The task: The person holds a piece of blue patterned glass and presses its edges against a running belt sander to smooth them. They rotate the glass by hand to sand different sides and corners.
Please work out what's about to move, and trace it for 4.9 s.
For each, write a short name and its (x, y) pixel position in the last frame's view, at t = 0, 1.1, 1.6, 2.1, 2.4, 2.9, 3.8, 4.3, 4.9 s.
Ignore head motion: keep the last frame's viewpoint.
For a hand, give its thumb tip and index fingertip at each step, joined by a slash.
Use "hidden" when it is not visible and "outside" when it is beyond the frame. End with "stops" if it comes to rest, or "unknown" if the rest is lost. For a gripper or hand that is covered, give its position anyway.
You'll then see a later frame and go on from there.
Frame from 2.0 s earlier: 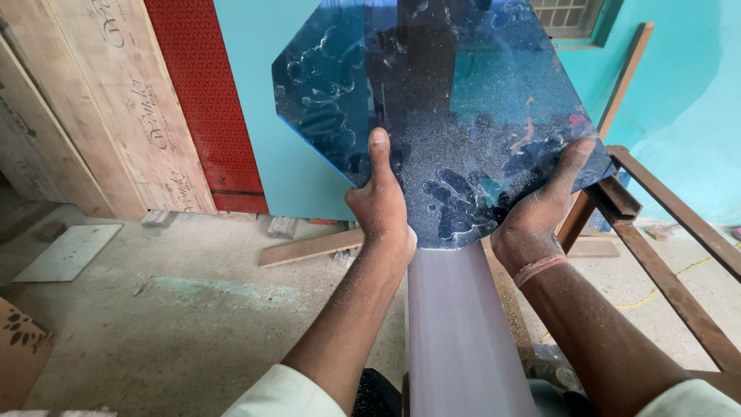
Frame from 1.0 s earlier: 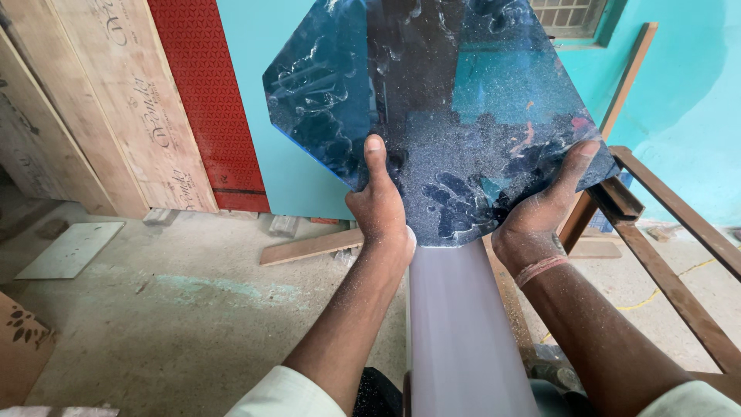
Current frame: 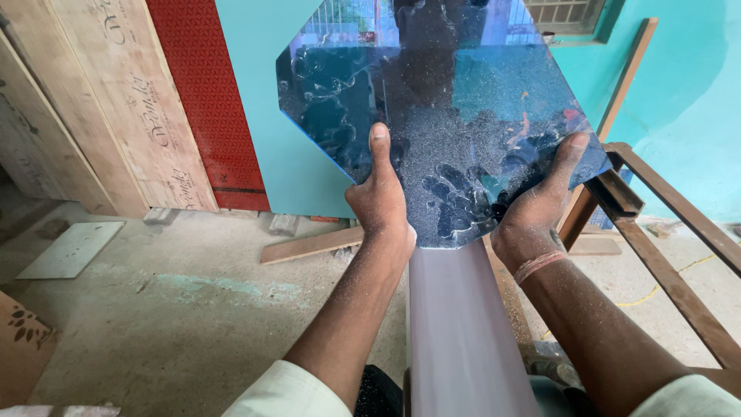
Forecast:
right hand: (582, 142)/(549, 131) (582, 143)/(555, 137) (583, 140)/(556, 141) (596, 149)/(579, 137) (600, 152)/(579, 130) (592, 148)/(574, 130) (587, 145)/(563, 146) (591, 149)/(573, 144) (592, 149)/(572, 144)

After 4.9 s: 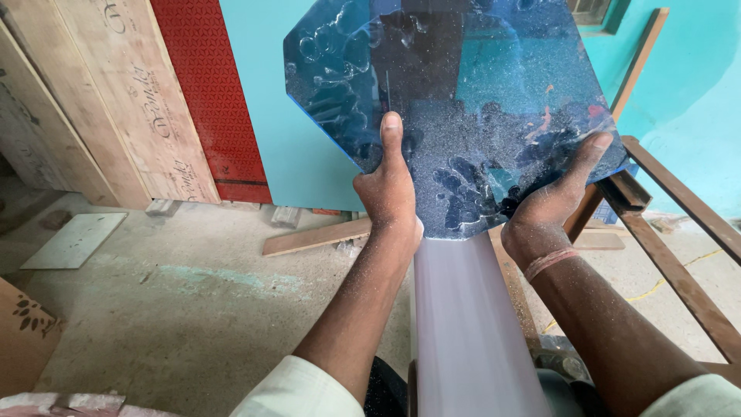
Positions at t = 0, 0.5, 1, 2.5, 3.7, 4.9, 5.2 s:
blue glass sheet with cut corners: (449, 89) (448, 90) (449, 91) (451, 78) (458, 154) (525, 96) (536, 98)
left hand: (396, 118)/(384, 142) (394, 120)/(385, 144) (395, 121)/(384, 150) (390, 104)/(375, 140) (414, 142)/(411, 151) (453, 112)/(414, 123) (469, 118)/(427, 146)
right hand: (602, 144)/(580, 139) (605, 143)/(581, 125) (601, 145)/(576, 129) (616, 136)/(587, 112) (542, 159)/(545, 165) (550, 144)/(558, 137) (553, 145)/(562, 135)

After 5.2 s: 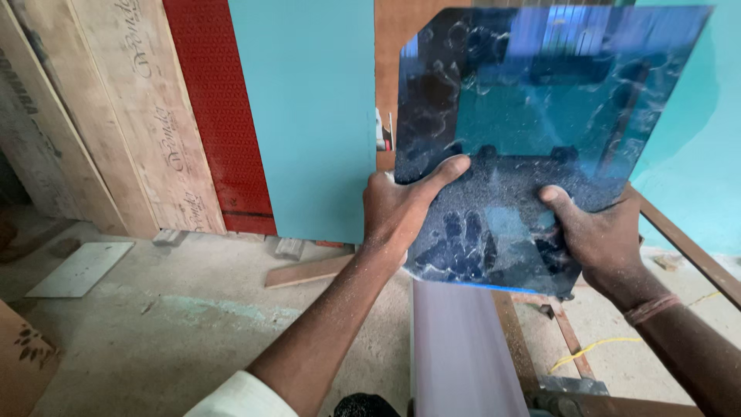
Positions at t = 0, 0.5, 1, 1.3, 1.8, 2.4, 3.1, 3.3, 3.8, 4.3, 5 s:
blue glass sheet with cut corners: (527, 151) (510, 141) (501, 144) (502, 146) (493, 145) (493, 138) (500, 141) (500, 141) (499, 142) (498, 142) (477, 142)
left hand: (465, 168)/(428, 189) (457, 170)/(415, 180) (448, 170)/(405, 170) (449, 169)/(407, 175) (442, 169)/(400, 171) (443, 165)/(406, 191) (450, 167)/(414, 199) (450, 166)/(413, 196) (449, 164)/(413, 193) (448, 165)/(407, 185) (428, 166)/(401, 187)
right hand: (544, 192)/(553, 182) (529, 195)/(538, 181) (522, 193)/(526, 181) (522, 194)/(528, 181) (516, 191)/(524, 175) (518, 189)/(521, 178) (523, 190)/(529, 181) (523, 189)/(527, 178) (523, 189)/(528, 179) (523, 189)/(529, 174) (503, 187)/(507, 190)

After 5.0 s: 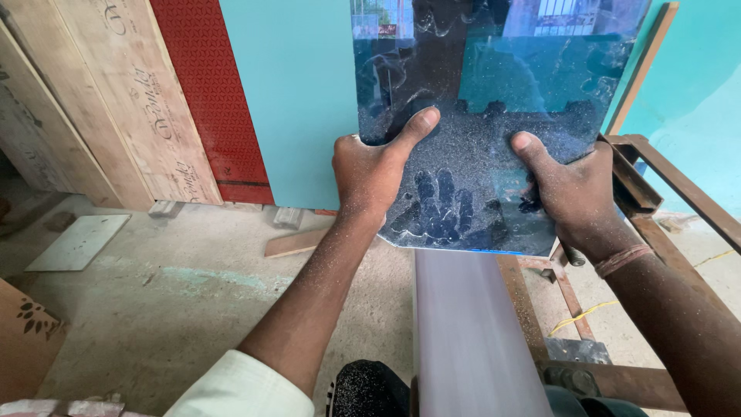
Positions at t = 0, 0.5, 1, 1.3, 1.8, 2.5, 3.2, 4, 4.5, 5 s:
blue glass sheet with cut corners: (489, 91) (471, 94) (454, 91) (446, 92) (439, 91) (435, 89) (422, 88) stops
left hand: (434, 120)/(404, 147) (417, 118)/(388, 132) (403, 124)/(381, 154) (397, 125)/(376, 140) (391, 124)/(372, 135) (388, 123)/(367, 129) (376, 124)/(360, 141) (377, 120)/(357, 141) (375, 118)/(356, 133) (373, 118)/(354, 132)
right hand: (516, 142)/(520, 147) (501, 143)/(510, 132) (489, 147)/(497, 140) (484, 148)/(488, 136) (478, 146)/(487, 142) (476, 146)/(491, 143) (463, 143)/(484, 146) (464, 145)/(488, 149) (461, 143)/(468, 150) (460, 144)/(461, 148)

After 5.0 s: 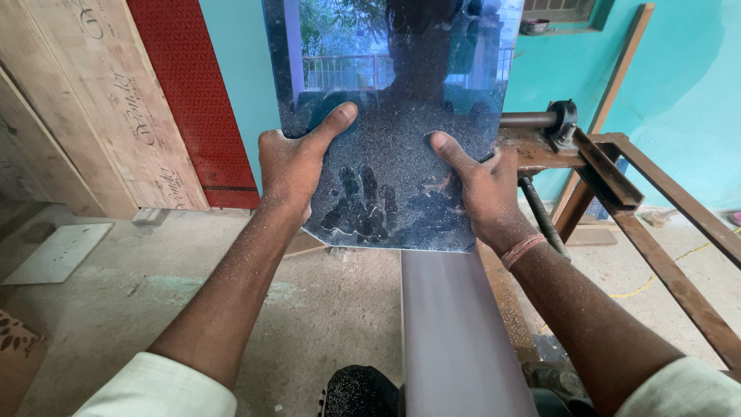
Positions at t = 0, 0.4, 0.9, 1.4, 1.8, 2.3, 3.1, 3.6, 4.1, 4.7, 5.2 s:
blue glass sheet with cut corners: (395, 83) (394, 82) (394, 81) (395, 82) (397, 81) (391, 79) (396, 80) (392, 82) (403, 84) (416, 83) (431, 85)
left hand: (348, 118)/(333, 133) (348, 119)/(332, 131) (348, 119)/(336, 134) (351, 117)/(337, 131) (353, 117)/(339, 135) (348, 119)/(324, 127) (353, 120)/(290, 137) (353, 121)/(295, 138) (366, 116)/(297, 126) (374, 120)/(341, 130) (387, 118)/(357, 138)
right hand: (437, 142)/(440, 146) (437, 142)/(465, 146) (436, 142)/(440, 150) (438, 142)/(442, 154) (441, 140)/(453, 149) (435, 142)/(438, 151) (441, 141)/(459, 143) (438, 140)/(439, 150) (449, 141)/(454, 152) (465, 141)/(465, 138) (477, 140)/(493, 121)

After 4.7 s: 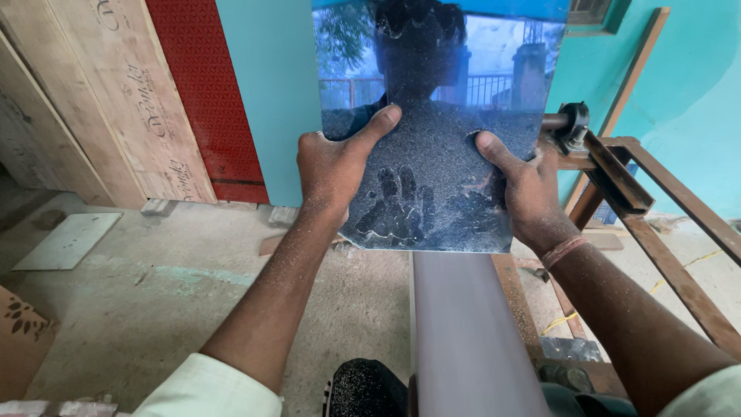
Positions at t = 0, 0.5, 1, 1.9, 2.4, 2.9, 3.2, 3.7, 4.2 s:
blue glass sheet with cut corners: (435, 82) (451, 84) (457, 85) (509, 85) (516, 91) (508, 92) (515, 94) (509, 95) (493, 93)
left hand: (394, 118)/(358, 128) (407, 116)/(373, 136) (412, 115)/(349, 123) (452, 115)/(409, 152) (456, 115)/(415, 152) (450, 116)/(417, 155) (453, 116)/(412, 159) (446, 118)/(409, 156) (432, 116)/(394, 132)
right hand: (484, 142)/(482, 139) (497, 141)/(511, 121) (502, 137)/(504, 132) (546, 142)/(541, 135) (553, 141)/(549, 131) (547, 141)/(544, 129) (553, 142)/(547, 122) (548, 141)/(549, 129) (531, 141)/(525, 132)

